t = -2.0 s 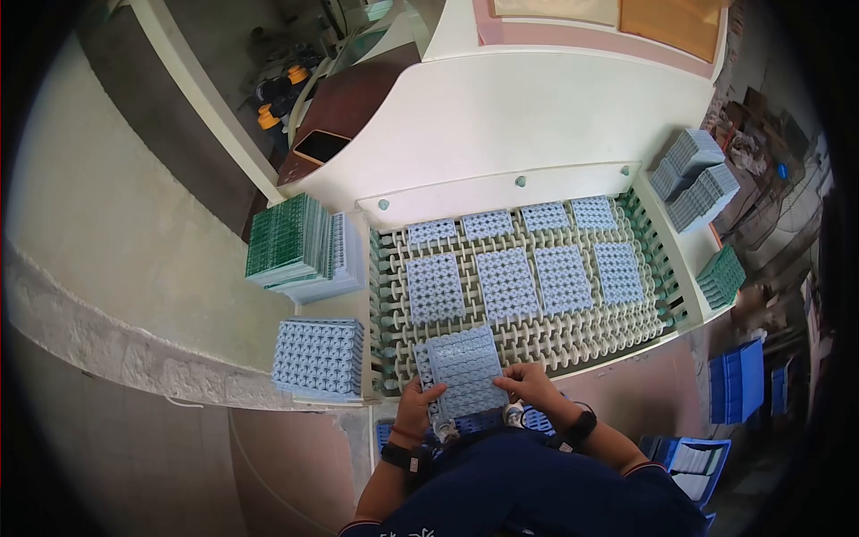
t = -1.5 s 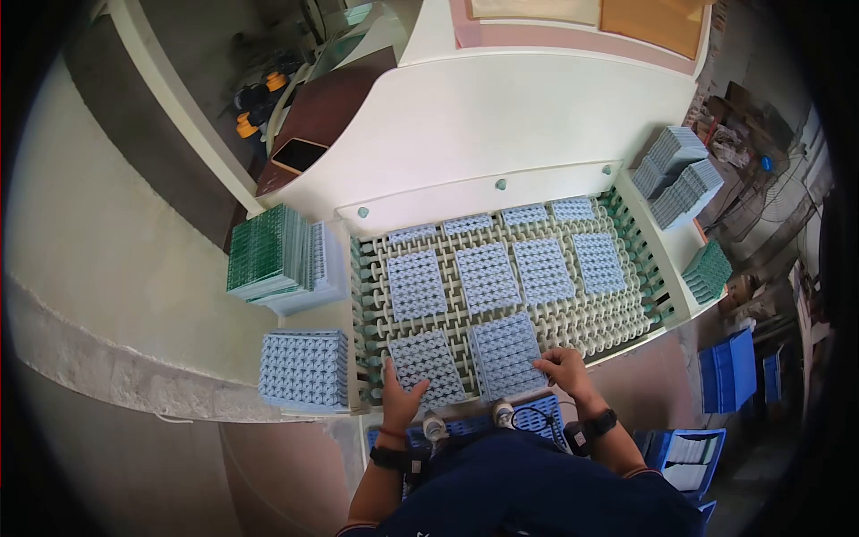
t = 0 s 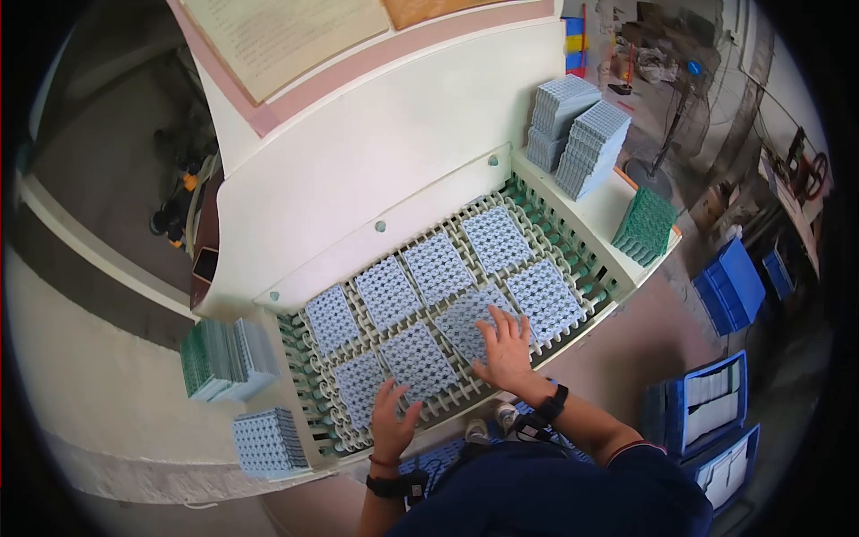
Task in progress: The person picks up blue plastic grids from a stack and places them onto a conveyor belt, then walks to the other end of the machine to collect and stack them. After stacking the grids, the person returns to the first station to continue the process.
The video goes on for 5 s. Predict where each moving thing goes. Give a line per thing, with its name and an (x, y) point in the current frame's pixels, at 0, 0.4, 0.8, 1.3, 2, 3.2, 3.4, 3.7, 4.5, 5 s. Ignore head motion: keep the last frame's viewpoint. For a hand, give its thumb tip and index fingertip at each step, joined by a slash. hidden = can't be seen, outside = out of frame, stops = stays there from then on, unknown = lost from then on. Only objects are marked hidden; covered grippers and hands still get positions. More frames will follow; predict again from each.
light blue plastic grid: (474, 322) (458, 296) (458, 296) (458, 296) (458, 296) (458, 296) (458, 296) (458, 296) hidden hidden
light blue plastic grid: (479, 325) (487, 347) (491, 350) (527, 362) (533, 326) (524, 324) (524, 324) (524, 324) (524, 324) hidden
left hand: (419, 404)/(405, 388) (439, 407)/(434, 390) (435, 408)/(434, 393) (465, 377)/(462, 348) (533, 370)/(525, 339) (679, 329)/(679, 318) (691, 313)/(688, 306) (708, 261)/(700, 255) (638, 145)/(636, 144) (579, 79)/(575, 76)
right hand: (479, 362)/(481, 324) (482, 391)/(485, 357) (475, 400)/(480, 368) (511, 412)/(519, 389) (539, 375)/(546, 351) (712, 270)/(711, 271) (716, 261)/(714, 266) (716, 227)/(714, 231) (657, 140)/(656, 145) (613, 103)/(613, 106)

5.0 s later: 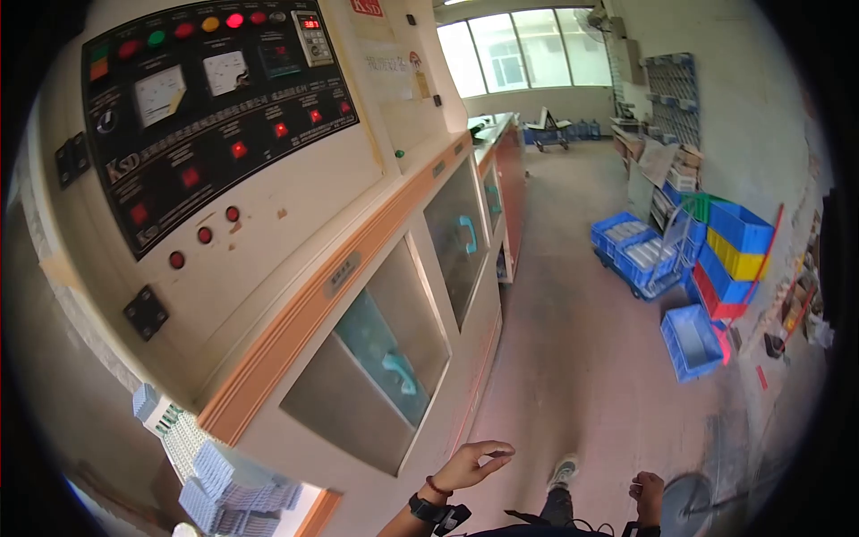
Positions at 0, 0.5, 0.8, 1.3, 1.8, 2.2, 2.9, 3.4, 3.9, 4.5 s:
left hand: (506, 460)/(512, 450) (524, 311)/(523, 307) (517, 263)/(516, 262) (542, 190)/(543, 191) (542, 158)/(544, 159) (531, 147)/(532, 147) (533, 131)/(534, 132) (529, 124)/(529, 125) (526, 121)/(527, 122) (518, 118)/(517, 118)
right hand: (644, 474)/(640, 476) (615, 310)/(613, 315) (580, 257)/(580, 262) (615, 226)/(614, 230) (593, 175)/(593, 178) (570, 160)/(570, 161) (572, 148)/(572, 149) (548, 133)/(548, 134) (547, 132)/(547, 133) (542, 121)/(542, 121)

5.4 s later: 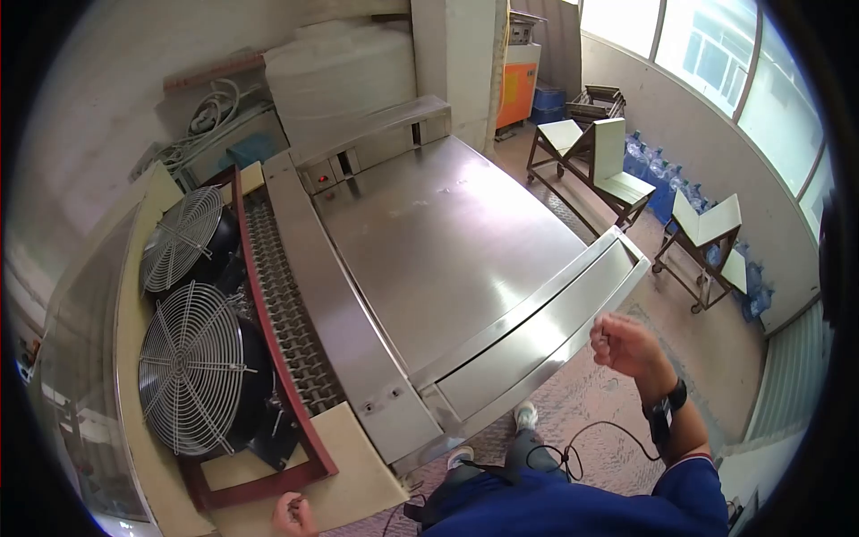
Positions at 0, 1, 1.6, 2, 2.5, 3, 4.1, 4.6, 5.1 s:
left hand: (305, 500)/(301, 495) (339, 481)/(329, 477) (344, 481)/(337, 483) (344, 482)/(336, 485) (339, 483)/(338, 486) stops
right hand: (608, 317)/(601, 327) (578, 120)/(573, 138) (447, 314)/(454, 322) (452, 312)/(459, 319) stops

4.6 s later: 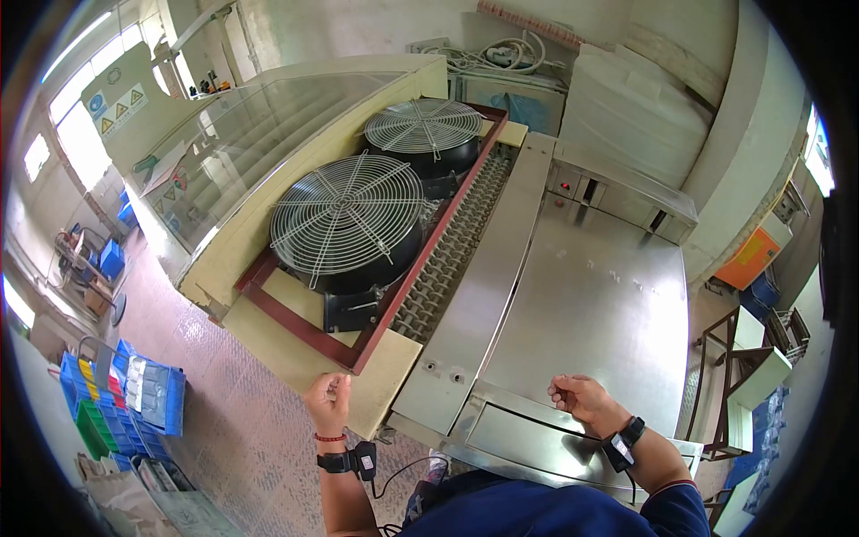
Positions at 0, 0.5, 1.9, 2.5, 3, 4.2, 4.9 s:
right hand: (559, 377)/(555, 384) (559, 377)/(555, 384) (558, 377)/(555, 384) (559, 377)/(555, 383) (560, 376)/(555, 383) (568, 314)/(562, 327) (539, 328)/(525, 345)

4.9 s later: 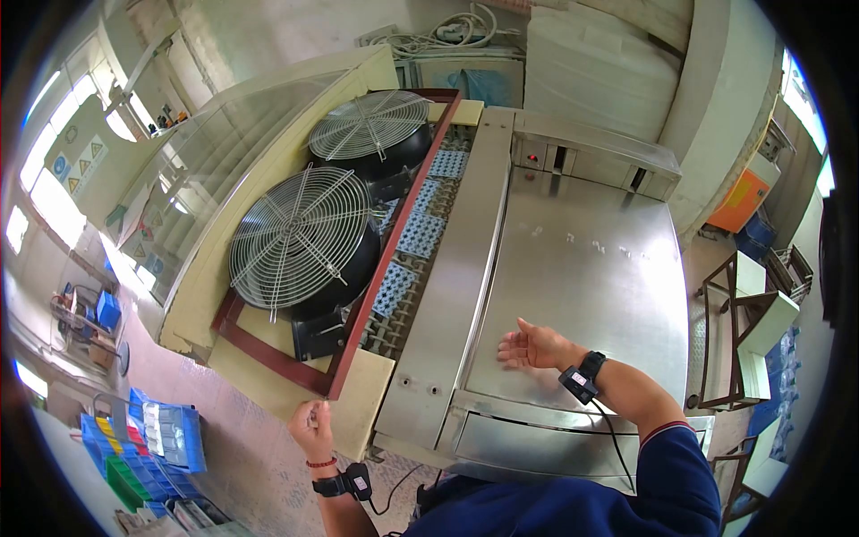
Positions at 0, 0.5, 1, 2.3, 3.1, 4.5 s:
light blue plastic grid: hidden hidden hidden (407, 286) (520, 323) (592, 470)
right hand: (520, 320)/(507, 340) (521, 320)/(504, 341) (521, 321)/(502, 340) (523, 317)/(500, 339) (530, 330)/(523, 325) (629, 494)/(625, 480)

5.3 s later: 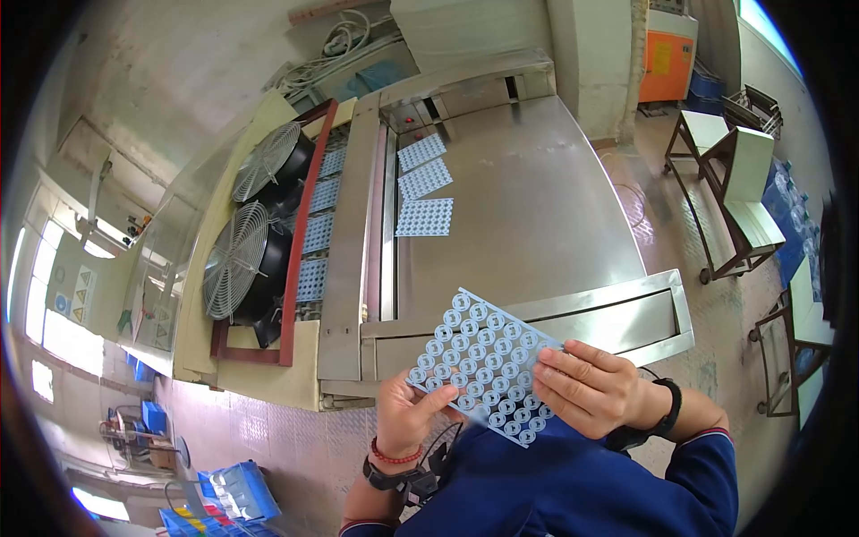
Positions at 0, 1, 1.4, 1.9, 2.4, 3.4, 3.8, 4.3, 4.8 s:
light blue plastic grid: (489, 367) (467, 407) hidden hidden hidden hidden hidden hidden hidden
left hand: (451, 387)/(453, 370) (291, 473)/(303, 471) (247, 512)/(251, 510) (199, 495)/(200, 493) (179, 498)/(179, 497) (147, 455)/(147, 453) (132, 431)/(132, 430) (122, 413)/(122, 412) (123, 416)/(122, 415)
right hand: (556, 390)/(546, 381) (433, 459)/(434, 439) (280, 491)/(279, 482) (201, 455)/(203, 451) (167, 437)/(168, 435) (136, 410)/(138, 409) (130, 398)/(131, 397) (124, 385)/(125, 384) (121, 383)/(122, 382)

